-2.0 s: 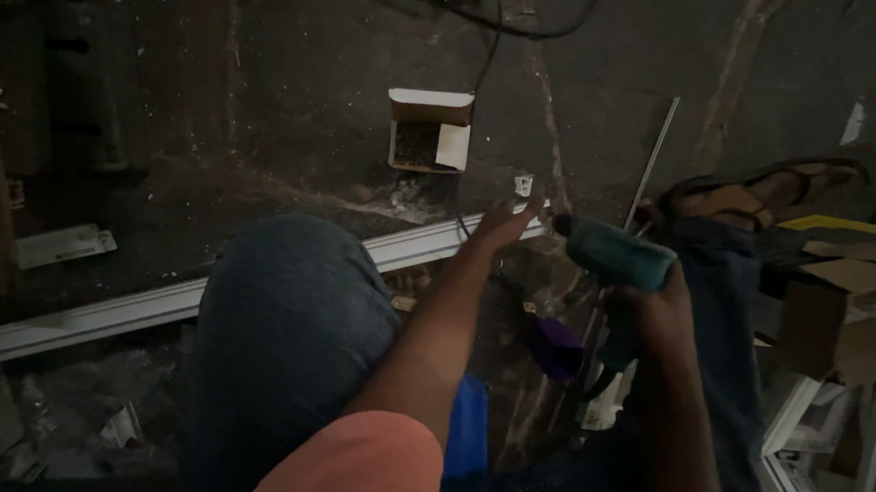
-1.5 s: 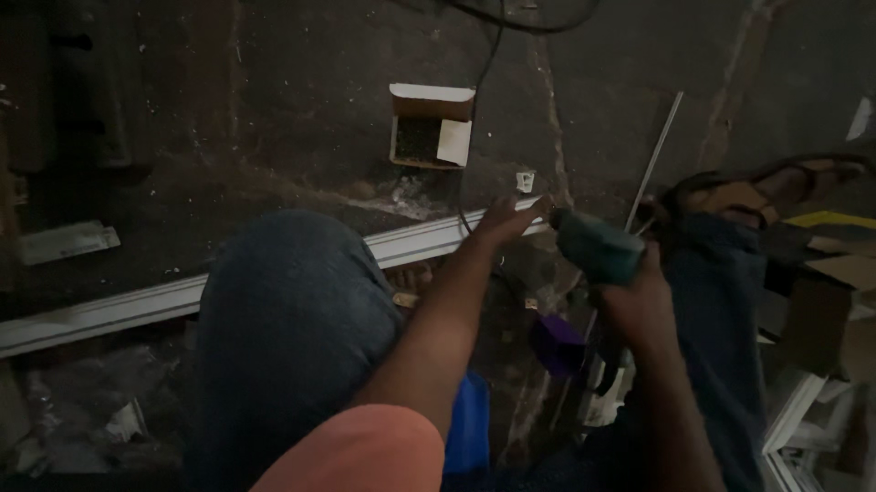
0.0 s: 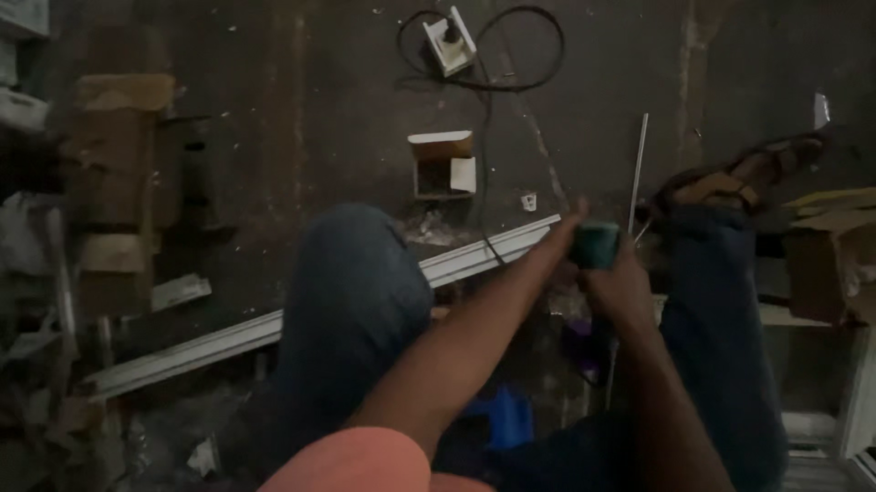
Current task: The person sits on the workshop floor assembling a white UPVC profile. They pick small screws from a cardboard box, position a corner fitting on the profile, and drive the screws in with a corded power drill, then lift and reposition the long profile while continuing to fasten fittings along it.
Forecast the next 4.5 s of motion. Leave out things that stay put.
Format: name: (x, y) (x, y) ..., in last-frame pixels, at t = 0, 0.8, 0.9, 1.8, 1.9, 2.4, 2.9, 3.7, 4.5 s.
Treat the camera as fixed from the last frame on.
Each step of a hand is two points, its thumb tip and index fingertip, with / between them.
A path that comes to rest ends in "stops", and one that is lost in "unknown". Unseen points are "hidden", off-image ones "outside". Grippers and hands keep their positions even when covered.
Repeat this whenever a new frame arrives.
teal corded power drill: (594, 247) hidden hidden (301, 218) (301, 218) (301, 218) (301, 218) hidden hidden
long white UPVC profile: (281, 325) (281, 325) (281, 325) (281, 325) (281, 325) (463, 44) outside (589, 353) (598, 283)
right hand: (575, 268)/(613, 237) (625, 357)/(629, 341) (617, 357)/(618, 342) (584, 365)/(586, 360) (583, 365)/(584, 360) (679, 338)/(638, 328) outside (597, 420)/(562, 348) (590, 398)/(559, 351)

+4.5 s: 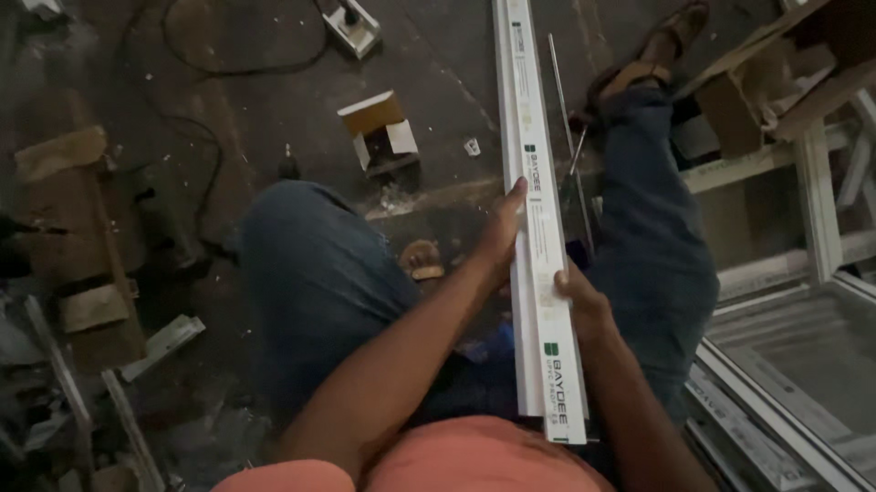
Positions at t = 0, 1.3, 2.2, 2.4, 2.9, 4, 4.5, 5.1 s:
long white UPVC profile: (531, 171) (414, 91) (523, 202) (525, 228) (527, 252) (527, 263) (522, 246) (495, 200)
left hand: (524, 183)/(549, 195) (319, 95)/(357, 66) (571, 327)/(555, 301) (569, 336)/(545, 302) (561, 346)/(534, 311) (559, 344)/(528, 308) (558, 340)/(525, 312) (386, 354)/(387, 311)
right hand: (559, 278)/(525, 254) (652, 91)/(585, 35) (541, 178)/(512, 165) (537, 198)/(530, 179) (534, 211)/(518, 186) (521, 201)/(513, 193) (517, 194)/(512, 195) (497, 233)/(523, 187)

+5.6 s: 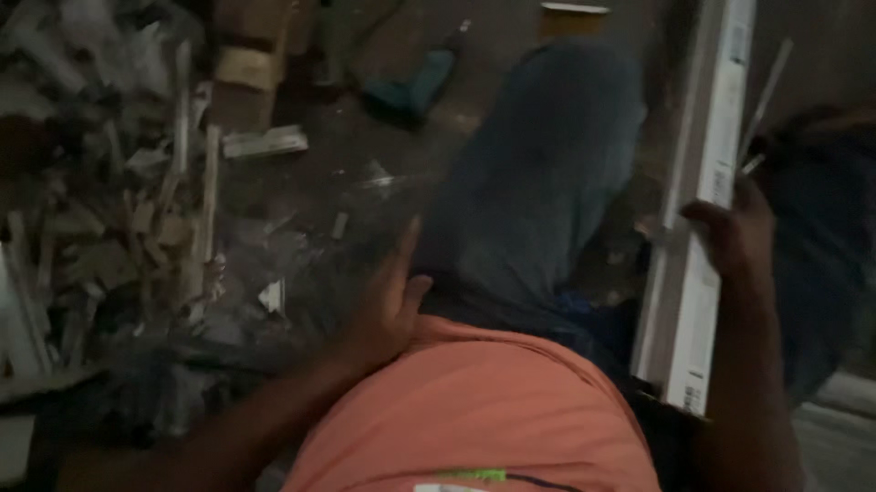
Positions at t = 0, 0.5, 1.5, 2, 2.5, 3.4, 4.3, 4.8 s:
long white UPVC profile: (705, 178) (730, 141) (745, 157) (744, 172) (742, 170) (711, 255) (778, 219) (746, 263)
black pen with blue end: hidden hidden hidden hidden hidden hidden (864, 475) outside
left hand: (424, 279)/(416, 227) (385, 321)/(396, 274) (428, 264)/(441, 234) (417, 296)/(421, 273) (449, 283)/(452, 260) (440, 283)/(443, 268) (721, 413)/(716, 412) (669, 361)/(630, 331)
right hand: (690, 201)/(720, 177) (715, 199)/(713, 193) (715, 216)/(733, 203) (719, 223)/(732, 215) (718, 226)/(721, 223) (687, 233)/(699, 225) (785, 449)/(763, 377) outside/(869, 488)

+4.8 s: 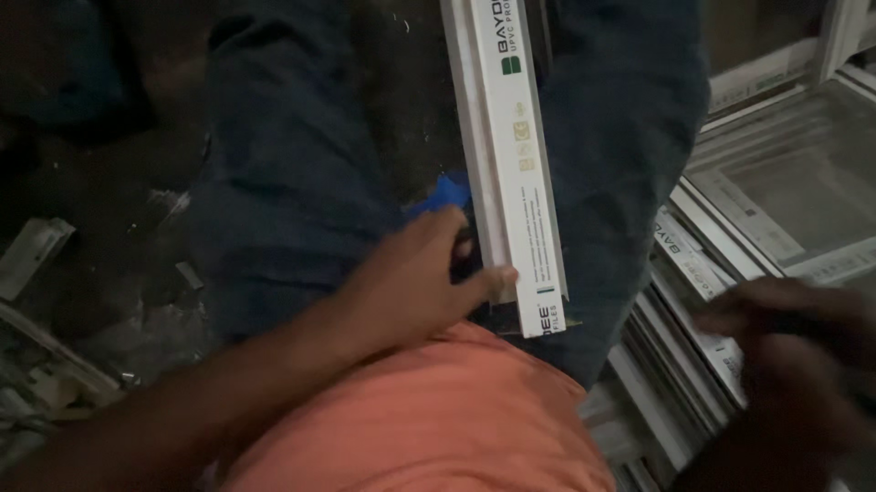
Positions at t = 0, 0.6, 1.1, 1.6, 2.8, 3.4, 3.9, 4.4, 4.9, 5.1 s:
long white UPVC profile: (504, 123) (508, 146) (511, 150) (511, 145) (510, 144) (508, 139) (508, 136) outside stops
black pen with blue end: (814, 335) (688, 398) (637, 404) (634, 403) (634, 401) (633, 400) (638, 406) (590, 353) (553, 345) (546, 330)
left hand: (500, 278)/(458, 254) (538, 299)/(491, 235) (543, 298)/(490, 229) (545, 297)/(492, 225) (547, 295)/(495, 224) (546, 294)/(490, 226) (544, 293)/(497, 231) (492, 266)/(492, 280) (506, 293)/(517, 282) (522, 275)/(534, 272)
right hand: (737, 344)/(729, 308) (594, 364)/(604, 350) (572, 354)/(582, 341) (568, 342)/(577, 332) (567, 349)/(576, 337) (568, 345)/(579, 335) (576, 353)/(584, 346) (561, 349)/(564, 313) (506, 328)/(505, 295) (524, 313)/(517, 276)

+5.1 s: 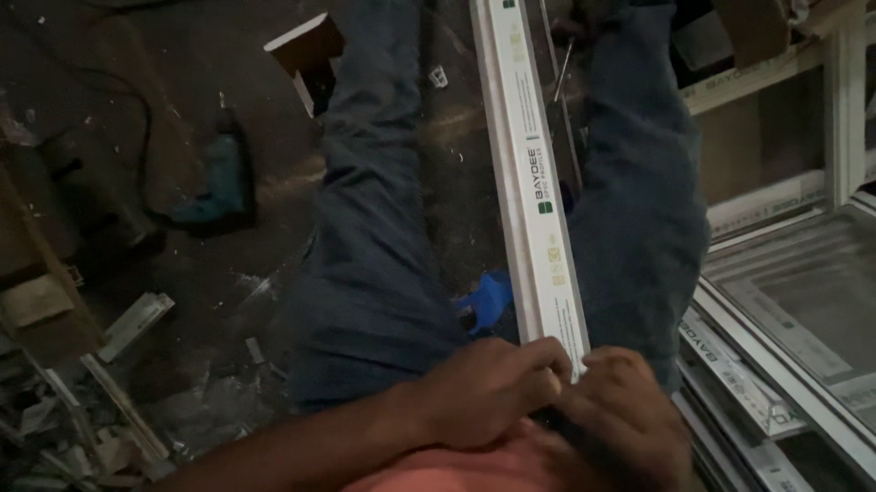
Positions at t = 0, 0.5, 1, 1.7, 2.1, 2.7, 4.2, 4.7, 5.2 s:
long white UPVC profile: (527, 164) (527, 164) (527, 164) (527, 164) (527, 164) (527, 164) (600, 24) (593, 52) (537, 137)
black pen with blue end: (582, 437) (578, 318) (462, 210) (464, 231) (457, 219) hidden hidden hidden hidden
left hand: (558, 386)/(569, 382) (531, 324)/(545, 324) (458, 212)/(468, 244) (466, 233)/(473, 259) (462, 219)/(467, 240) (494, 216)/(498, 218) (507, 178)/(501, 170) unknown
right hand: (562, 420)/(555, 384) (606, 361)/(601, 284) (582, 108)/(591, 104) (523, 108)/(533, 105) (538, 87)/(548, 84) (511, 203)/(523, 204) (502, 188)/(495, 184) (498, 186)/(504, 169) (509, 264)/(516, 253)

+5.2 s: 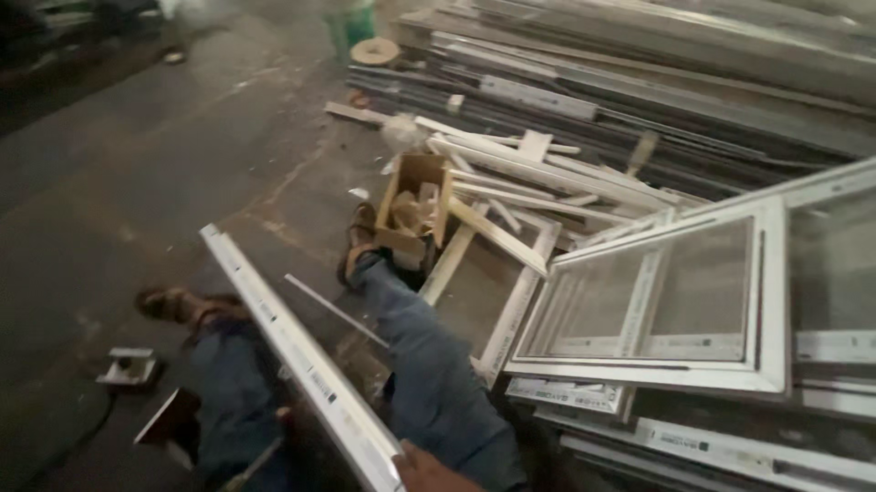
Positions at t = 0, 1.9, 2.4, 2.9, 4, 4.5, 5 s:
long white UPVC profile: (304, 362) (103, 170) hidden hidden (194, 268) (168, 387) (147, 371)
red-handled screwdriver: hidden outside outside outside hidden (107, 471) (125, 485)
right hand: (404, 463)/(409, 452) (122, 166)/(115, 129) unknown

